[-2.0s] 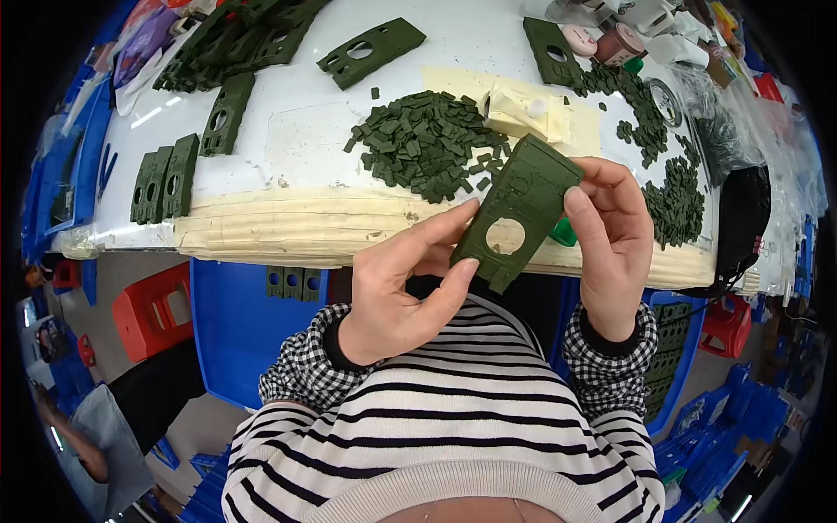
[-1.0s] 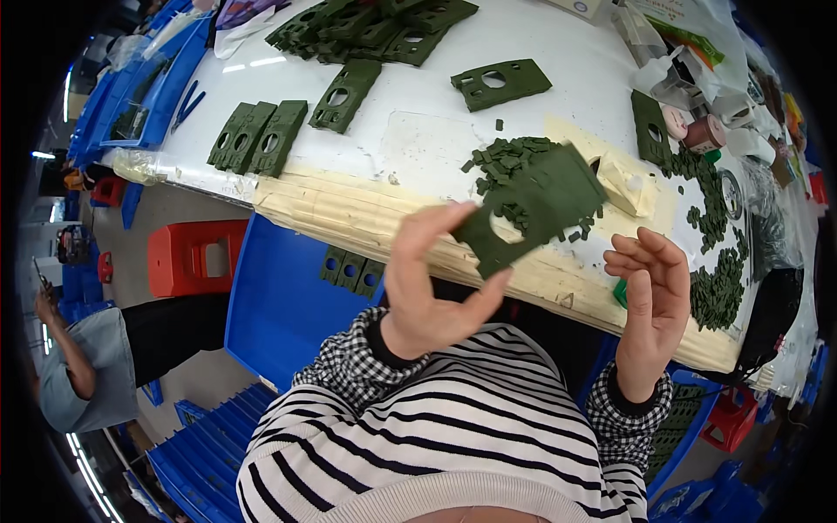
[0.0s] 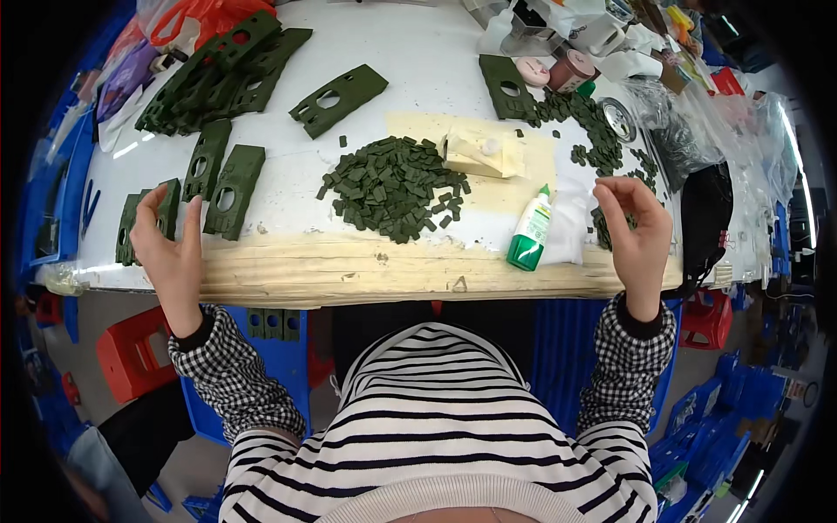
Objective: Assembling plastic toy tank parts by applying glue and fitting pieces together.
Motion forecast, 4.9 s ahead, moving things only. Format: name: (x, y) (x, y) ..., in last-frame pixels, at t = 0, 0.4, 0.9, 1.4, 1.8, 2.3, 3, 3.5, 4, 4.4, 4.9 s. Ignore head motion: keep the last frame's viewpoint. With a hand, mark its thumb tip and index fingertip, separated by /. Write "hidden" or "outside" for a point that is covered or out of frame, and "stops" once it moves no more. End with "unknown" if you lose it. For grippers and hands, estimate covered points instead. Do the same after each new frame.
green toy tank hull: (205, 160) (205, 160) (207, 155) (265, 196) (482, 276) (480, 279) (492, 278) (491, 284) (490, 283) (487, 283) (480, 278)
small green plastic hatch piece: hidden hidden hidden hidden hidden (528, 287) (536, 266) (519, 267) (514, 263) (511, 263) hidden
left hand: (193, 200)/(165, 190) (207, 185)/(179, 171) (206, 185)/(179, 166) (240, 268)/(187, 217) (433, 322)/(427, 253) (446, 319)/(444, 254) (466, 312)/(470, 258) unknown
right hand: (604, 193)/(603, 186) (564, 136)/(566, 128) (611, 157)/(609, 146) (581, 246)/(578, 231) (554, 283)/(557, 272) (531, 283)/(533, 273) (540, 276)/(543, 267) (528, 276)/(532, 274) (523, 271)/(530, 270) (521, 269)/(534, 268) (527, 266)/(538, 257)

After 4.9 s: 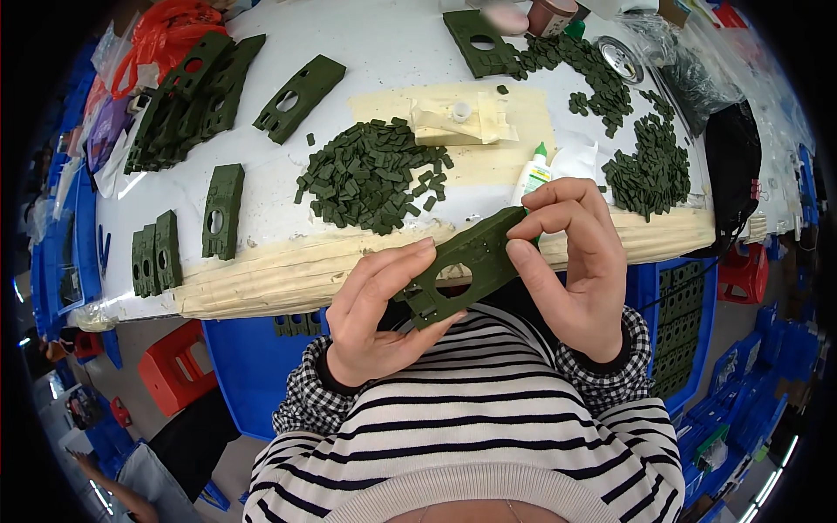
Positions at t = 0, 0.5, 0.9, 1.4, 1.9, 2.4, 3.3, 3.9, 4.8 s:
green toy tank hull: (466, 267) (457, 272) (340, 225) (336, 219) (315, 213) (382, 223) (453, 256) stops
small green rectangular plastic piece: hidden hidden hidden hidden (459, 208) (520, 216) (455, 258) (425, 256) (422, 255)
left hand: (457, 306)/(432, 250) (450, 309)/(425, 258) (353, 282)/(278, 240) (351, 272)/(282, 232) (331, 264)/(260, 227) (383, 286)/(312, 225) (440, 291)/(406, 190) (439, 285)/(415, 191) (438, 283)/(418, 191)
right hand: (519, 247)/(530, 234) (496, 240)/(510, 223) (469, 217)/(460, 204) (446, 221)/(454, 217) (476, 223)/(486, 219) (536, 224)/(533, 202) (476, 263)/(482, 249) (446, 265)/(455, 253) (444, 261)/(453, 249)

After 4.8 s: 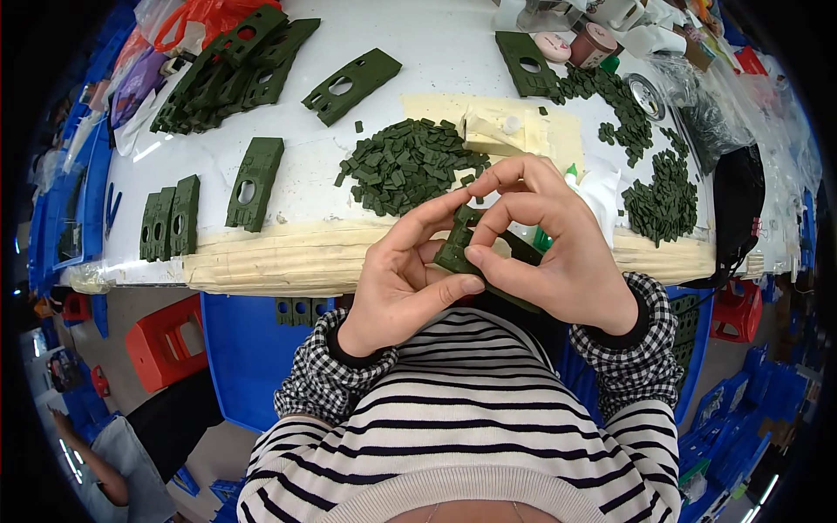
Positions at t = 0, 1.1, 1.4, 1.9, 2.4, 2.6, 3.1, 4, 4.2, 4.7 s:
green toy tank hull: (489, 256) (444, 322) (442, 320) (466, 262) (442, 250) (434, 242) (423, 242) stops
small green plastic grille piece: hidden hidden hidden hidden hidden (632, 202) (533, 233) (489, 269) stops
left hand: (474, 279)/(464, 190) (431, 271)/(477, 187) (439, 235)/(491, 199) (496, 308)/(474, 209) (467, 299)/(439, 198) (461, 291)/(426, 193) (460, 289)/(429, 190) (454, 278)/(444, 189) stops
right hand: (486, 257)/(495, 247) (514, 302)/(489, 221) (508, 338)/(485, 247) (585, 262)/(605, 219) (627, 213)/(631, 210) (642, 213)/(640, 196) (543, 242)/(538, 231) (508, 274)/(513, 271) (506, 273)/(514, 269) (504, 275)/(511, 262)

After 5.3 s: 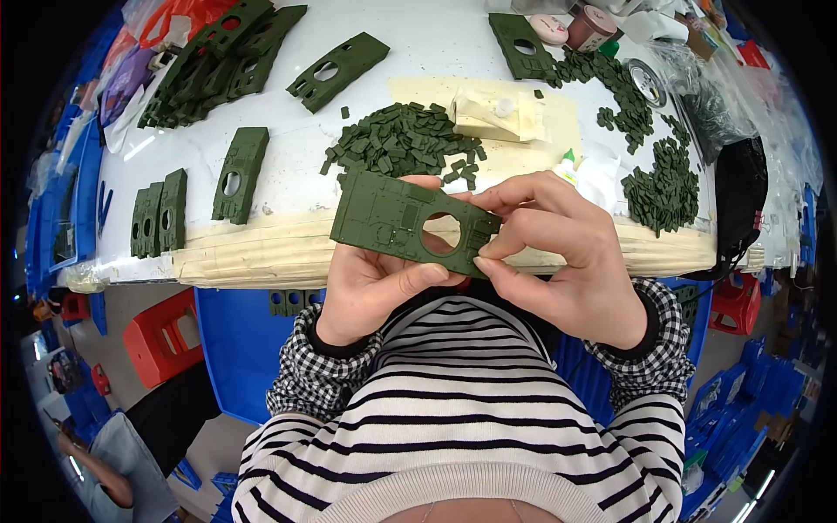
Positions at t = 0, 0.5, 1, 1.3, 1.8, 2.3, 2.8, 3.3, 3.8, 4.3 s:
green toy tank hull: (416, 225) (393, 220) (408, 232) (407, 239) (402, 244) (371, 264) (163, 249) (169, 229) (227, 327) (299, 201)
left hand: (443, 266)/(430, 177) (439, 266)/(417, 162) (444, 273)/(425, 171) (443, 279)/(420, 174) (442, 286)/(416, 181) (387, 314)/(341, 202) (214, 259)/(165, 248) (207, 231)/(175, 237) (264, 344)/(227, 267) (324, 261)/(276, 203)
right hand: (497, 262)/(503, 255) (493, 289)/(476, 255) (490, 308)/(520, 193) (484, 290)/(508, 236) (483, 283)/(482, 272) (476, 292)/(497, 200) (416, 302)/(403, 211) (422, 304)/(411, 269) (372, 361)/(342, 235) (375, 248)/(388, 182)

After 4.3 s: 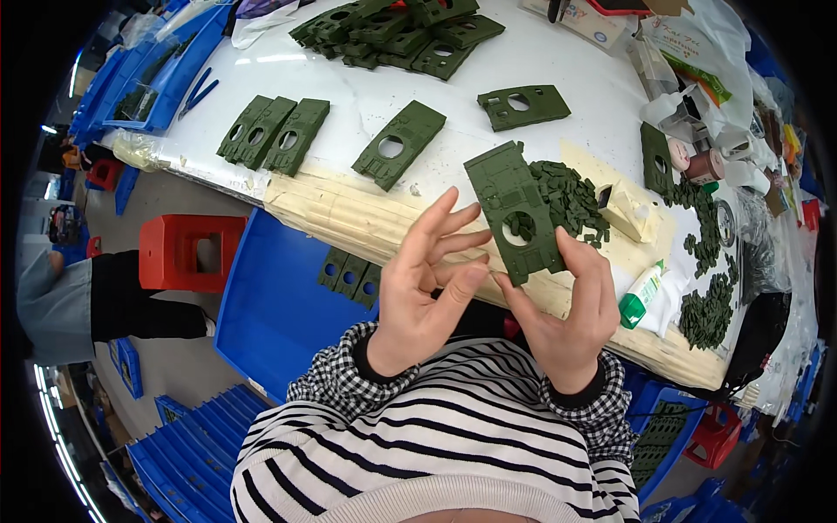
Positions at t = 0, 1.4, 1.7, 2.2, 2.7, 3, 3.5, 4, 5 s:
green toy tank hull: (399, 144) (434, 157) (409, 142) (377, 139) (368, 146) (368, 146) (371, 145) (369, 144) (297, 288)
green toy tank hull: (514, 212) (384, 127) (377, 118) (345, 124) (336, 138) (336, 138) (342, 139) (344, 134) (279, 283)
green toy tank hull: (296, 136) (296, 136) (296, 136) (296, 136) (296, 136) (314, 119) (316, 115) (315, 112) (265, 273)
green toy tank hull: (265, 132) (265, 132) (265, 132) (265, 132) (279, 113) (288, 110) (290, 106) (294, 102) (250, 272)
left hand: (483, 268)/(448, 192) (431, 187)/(416, 163) (404, 168)/(389, 141) (381, 159)/(351, 142) (291, 119)/(262, 142) (339, 130)/(290, 140) (353, 150)/(295, 140) (354, 151)/(303, 132) (293, 296)/(262, 284)
right hand: (513, 275)/(565, 232) (503, 310)/(511, 274) (505, 311)/(511, 275) (505, 315)/(513, 281) (506, 316)/(513, 282) (507, 319)/(515, 286) (525, 330)/(536, 300) (540, 336)/(555, 307) (497, 347)/(498, 319)

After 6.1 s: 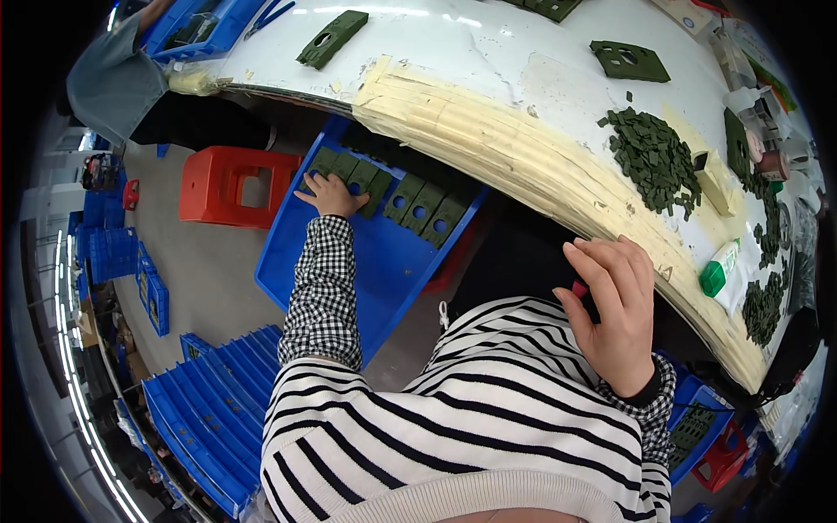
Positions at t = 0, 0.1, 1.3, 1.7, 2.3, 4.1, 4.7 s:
green toy tank hull: (320, 165) (322, 164) (335, 162) (330, 167) (337, 159) (331, 166) (337, 159)
left hand: (365, 199)/(330, 182) (366, 199)/(331, 182) (360, 178)/(341, 177) (323, 181)/(314, 186) (357, 169)/(352, 159) (318, 177)/(306, 188) (336, 165)/(330, 163)

